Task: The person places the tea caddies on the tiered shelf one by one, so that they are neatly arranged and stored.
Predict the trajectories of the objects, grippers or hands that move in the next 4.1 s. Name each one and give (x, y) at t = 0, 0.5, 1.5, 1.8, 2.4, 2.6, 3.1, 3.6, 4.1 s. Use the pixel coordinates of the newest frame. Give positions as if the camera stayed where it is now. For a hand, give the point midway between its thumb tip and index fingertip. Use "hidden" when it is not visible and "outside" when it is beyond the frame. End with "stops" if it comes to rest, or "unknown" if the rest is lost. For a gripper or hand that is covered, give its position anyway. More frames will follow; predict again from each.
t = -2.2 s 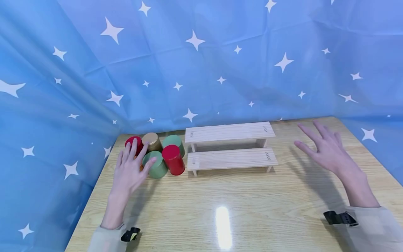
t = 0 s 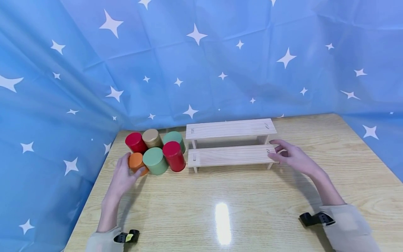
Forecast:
orange tea caddy: (138, 164) (137, 164) (130, 156) (130, 154) (142, 149) (150, 149) (166, 149) (180, 151) (198, 150)
left hand: (140, 161) (141, 161) (133, 154) (133, 152) (147, 147) (155, 147) (173, 148) (188, 148) (205, 147)

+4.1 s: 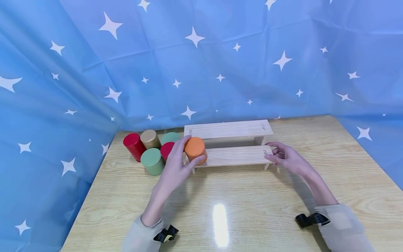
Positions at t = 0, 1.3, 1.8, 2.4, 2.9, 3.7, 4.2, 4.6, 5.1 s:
orange tea caddy: (196, 150) (234, 150) (246, 149) (253, 148) stops
left hand: (203, 147) (242, 146) (255, 147) (261, 145) (264, 143) (252, 144) (240, 146) (224, 145) (195, 142)

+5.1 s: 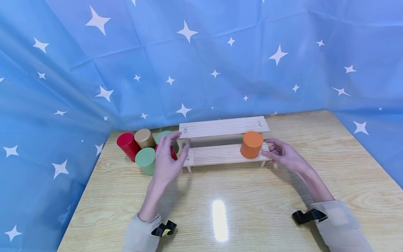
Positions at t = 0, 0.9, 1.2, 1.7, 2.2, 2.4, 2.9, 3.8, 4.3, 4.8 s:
wide green tea caddy: (146, 161) (146, 161) (146, 161) (149, 160) (145, 157) (142, 153) (137, 150) (151, 145) (163, 143) (180, 139)
left hand: (190, 141) (156, 151) (150, 154) (153, 156) (150, 152) (147, 150) (140, 145) (155, 141) (169, 139) (185, 134)

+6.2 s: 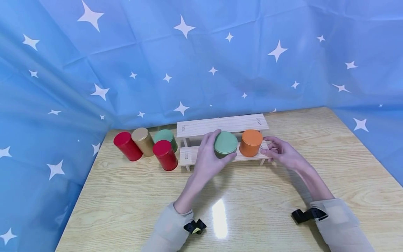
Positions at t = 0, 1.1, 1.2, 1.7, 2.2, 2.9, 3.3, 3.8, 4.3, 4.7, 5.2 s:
left hand: (233, 142) (236, 140) (237, 140) (231, 136) (216, 134) (193, 135) (179, 140) (171, 146) (171, 148) (171, 147) (170, 143)

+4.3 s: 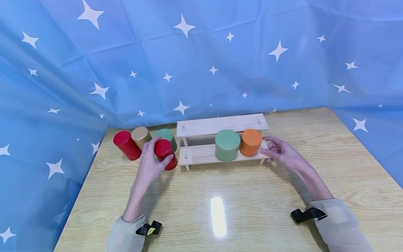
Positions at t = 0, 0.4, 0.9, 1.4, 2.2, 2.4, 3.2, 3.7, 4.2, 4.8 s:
tall red tea caddy: (166, 154) (166, 153) (163, 148) (172, 149) (191, 148) (195, 146) (199, 143) stops
left hand: (171, 148) (171, 146) (169, 142) (178, 142) (198, 141) (202, 139) (206, 135) (194, 134) (182, 132) (156, 128)

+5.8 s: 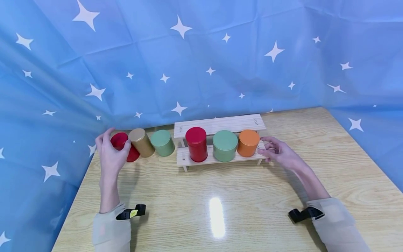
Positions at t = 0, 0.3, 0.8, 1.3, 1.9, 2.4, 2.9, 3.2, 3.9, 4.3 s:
tall red tea caddy: (125, 146) (124, 146) (123, 147) (123, 148) (114, 143) (113, 137) (117, 133) (130, 131) (156, 122) (172, 113)
left hand: (125, 135) (124, 137) (124, 139) (124, 141) (116, 136) (114, 129) (121, 125) (132, 123) (155, 115) (170, 106)

